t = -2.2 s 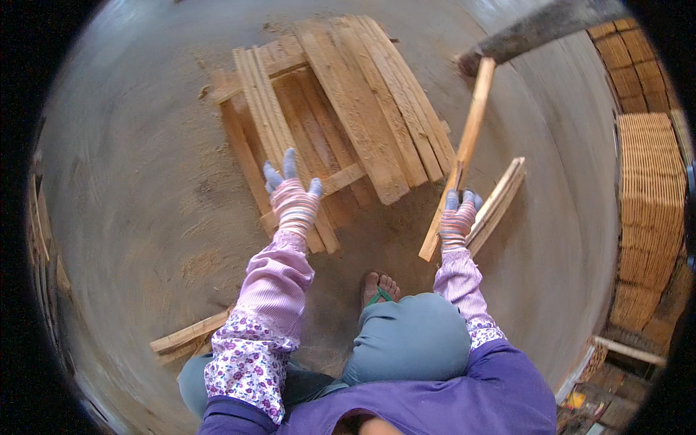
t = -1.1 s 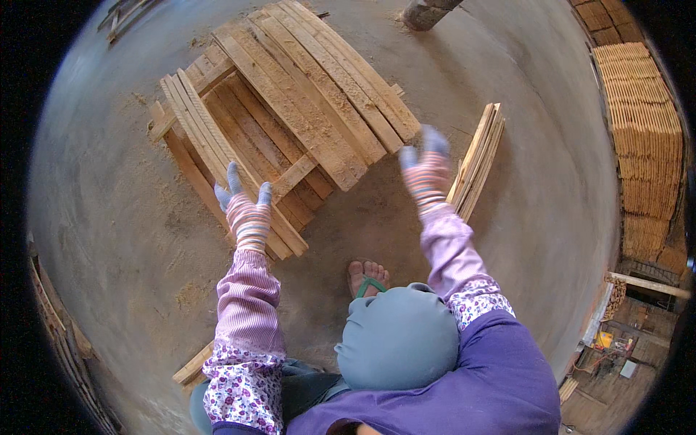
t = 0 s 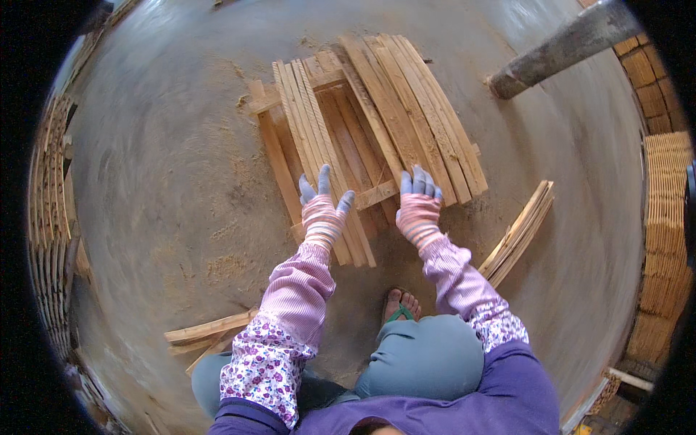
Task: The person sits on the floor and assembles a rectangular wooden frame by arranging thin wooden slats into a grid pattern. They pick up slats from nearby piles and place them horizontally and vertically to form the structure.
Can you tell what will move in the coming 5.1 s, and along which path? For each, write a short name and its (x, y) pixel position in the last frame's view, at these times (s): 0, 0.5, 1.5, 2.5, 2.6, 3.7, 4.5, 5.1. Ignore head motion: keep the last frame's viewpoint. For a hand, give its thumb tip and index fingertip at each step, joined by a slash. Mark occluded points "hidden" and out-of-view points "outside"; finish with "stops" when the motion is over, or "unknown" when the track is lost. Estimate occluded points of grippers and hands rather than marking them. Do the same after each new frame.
thin wooden slat: (373, 117) (361, 135) (328, 158) (328, 158) (328, 158) hidden hidden hidden
thin wooden slat: hidden hidden (398, 109) (383, 143) (381, 144) (375, 153) (332, 156) hidden
thin wooden slat: hidden (383, 128) (383, 128) (383, 128) (383, 128) (383, 128) (383, 127) (341, 150)
right hand: (403, 202)/(405, 170) (385, 230)/(407, 193) (401, 129)/(414, 92) (400, 202)/(390, 188) (398, 209)/(388, 192) (387, 247)/(384, 230) (416, 194)/(411, 172) (382, 226)/(372, 200)

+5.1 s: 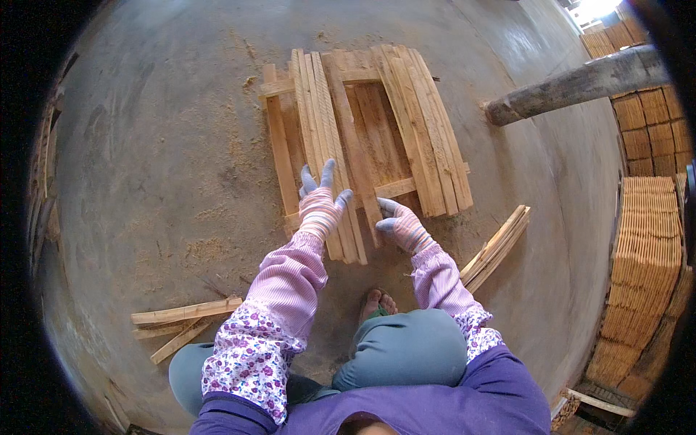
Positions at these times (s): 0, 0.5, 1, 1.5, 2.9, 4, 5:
thin wooden slat: (352, 147) (355, 148) (381, 163) (385, 170) (272, 138) hidden hidden
thin wooden slat: hidden hidden hidden (421, 134) (421, 134) (365, 148) (506, 223)
left hand: (348, 194)/(330, 162) (350, 194)/(331, 160) (349, 196)/(329, 162) (349, 196)/(329, 162) (258, 105)/(273, 125) (248, 281)/(263, 258) (345, 180)/(337, 144)
right hand: (376, 227)/(369, 200) (373, 238)/(373, 227) (384, 271)/(377, 247) (386, 272)/(378, 254) (387, 196)/(407, 164) (399, 182)/(375, 187) (470, 247)/(483, 250)

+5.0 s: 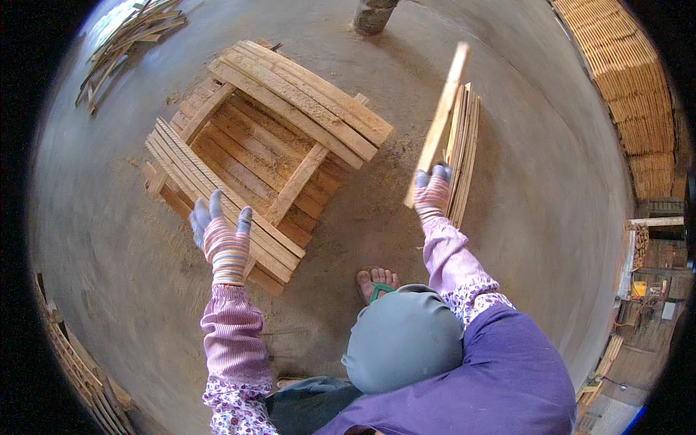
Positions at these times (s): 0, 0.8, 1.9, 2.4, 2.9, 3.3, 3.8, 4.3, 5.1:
thin wooden slat: (438, 122) (437, 142) (437, 142) (437, 142) (437, 142) hidden hidden hidden hidden
thin wooden slat: (299, 100) (289, 97) (225, 186) (225, 186) hidden hidden hidden hidden hidden
thin wooden slat: hidden (282, 111) (282, 106) (280, 122) (197, 270) (230, 369) hidden hidden hidden
thin wooden slat: hidden hidden (304, 87) (304, 87) (304, 87) (297, 82) (170, 266) (229, 374) (223, 378)
thin wooden slat: hidden hidden hidden hidden hidden (284, 104) (284, 104) (292, 97) (232, 181)
thin wooden slat: hidden hidden hidden hidden hidden hidden (294, 94) (294, 94) (270, 100)
left hand: (246, 212)/(216, 192) (261, 216)/(216, 198) (273, 209)/(221, 199) (270, 210)/(218, 199) (225, 270)/(225, 253) (239, 375)/(223, 358) (224, 329)/(193, 297) (245, 374)/(227, 354) (231, 309)/(216, 283)
right hand: (420, 171)/(436, 163) (361, 151)/(363, 128) (351, 161)/(342, 140) (319, 165)/(313, 169) (293, 175)/(290, 161) (355, 128)/(354, 108) (259, 277)/(251, 268) (361, 144)/(349, 123) (319, 159)/(330, 127)

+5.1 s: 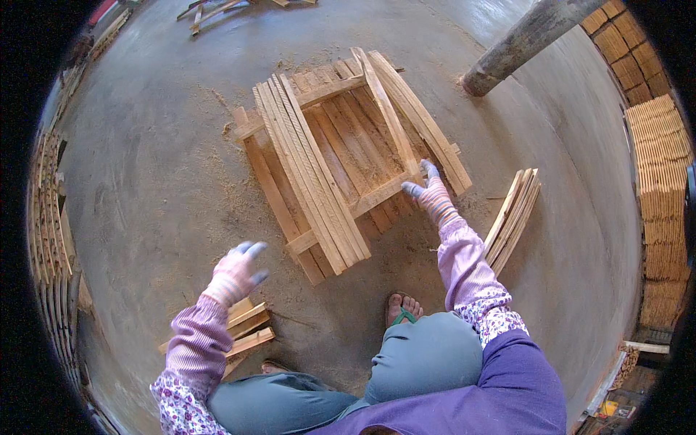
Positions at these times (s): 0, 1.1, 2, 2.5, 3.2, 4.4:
bundle of wooden slats: (306, 174) (306, 174) (306, 174) (306, 174) (306, 174) (251, 113)
thin wooden slat: (389, 114) (501, 195) (504, 206) (504, 206) (504, 206) hidden
thin wooden slat: (416, 122) (416, 122) (418, 112) (278, 226) (208, 330) (181, 336)
thin wooden slat: (426, 117) (426, 117) (426, 117) (426, 117) (370, 143) hidden
left hand: (266, 276)/(262, 246) (332, 230)/(336, 198) (337, 229)/(340, 197) (281, 227)/(284, 214) (245, 341)/(229, 320) (315, 201)/(257, 171)
right hand: (405, 182)/(422, 160) (480, 237)/(488, 242) (443, 179)/(448, 165) (392, 183)/(391, 161) (405, 189)/(392, 187) (280, 100)/(267, 114)

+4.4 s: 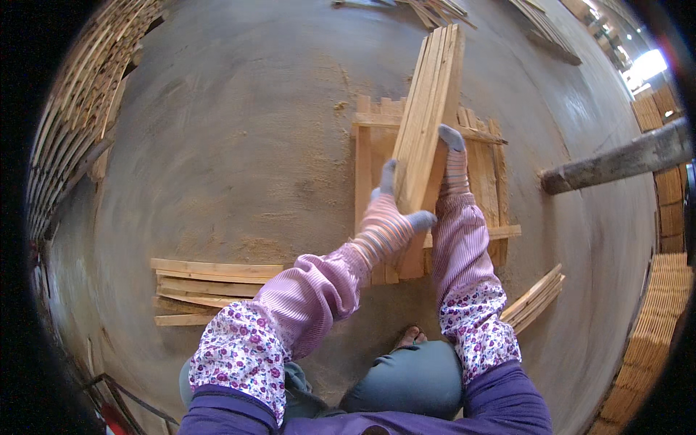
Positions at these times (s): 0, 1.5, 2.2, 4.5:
bundle of wooden slats: (427, 120) (222, 118) stops
wooden slat with dark edge: (457, 129) (424, 161) (442, 221) (231, 294)
left hand: (432, 221)/(385, 165) (327, 183)/(335, 184) (396, 263)/(397, 266) (236, 283)/(229, 262)
right hand: (445, 123)/(416, 123) (388, 171)/(390, 167) (423, 256)/(416, 249) (428, 146)/(427, 129)

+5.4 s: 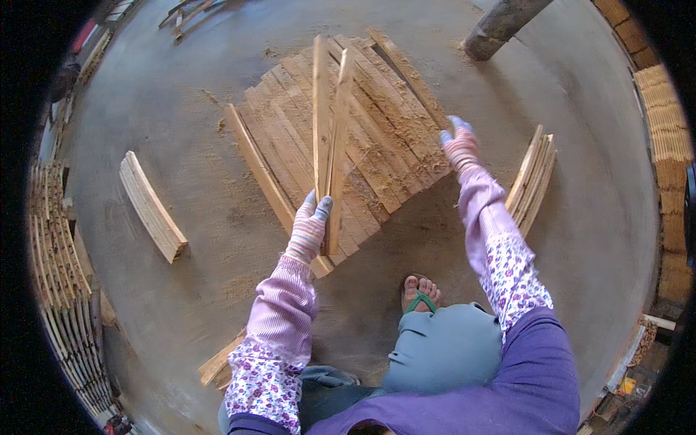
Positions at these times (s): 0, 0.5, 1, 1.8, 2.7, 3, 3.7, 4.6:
thin wooden slat: (338, 147) (352, 140) (352, 140) (403, 147) (515, 161) stops
thin wooden slat: (321, 125) (322, 142) (323, 138) (323, 138) (323, 138) (323, 138) (313, 156) (338, 130)
thin wooden slat: (413, 79) (415, 77) (398, 120) (403, 111) (377, 127) (336, 202) (216, 357) (216, 357)
thin wooden slat: (266, 185) (266, 185) (266, 185) (266, 185) (266, 185) (266, 185) (266, 185) (257, 208)
left hand: (327, 198)/(327, 191) (329, 196)/(338, 195) (347, 210)/(324, 180) (387, 211)/(373, 185) (365, 220)/(370, 195) (262, 284)/(267, 261) (260, 326)/(254, 297) (250, 220)/(268, 211)
right hand: (438, 131)/(447, 117) (442, 122)/(452, 110) (405, 161)/(415, 155) (404, 208)/(408, 192) (469, 144)/(480, 131) (418, 108)/(414, 108) (315, 216)/(319, 189) (322, 237)/(308, 215)

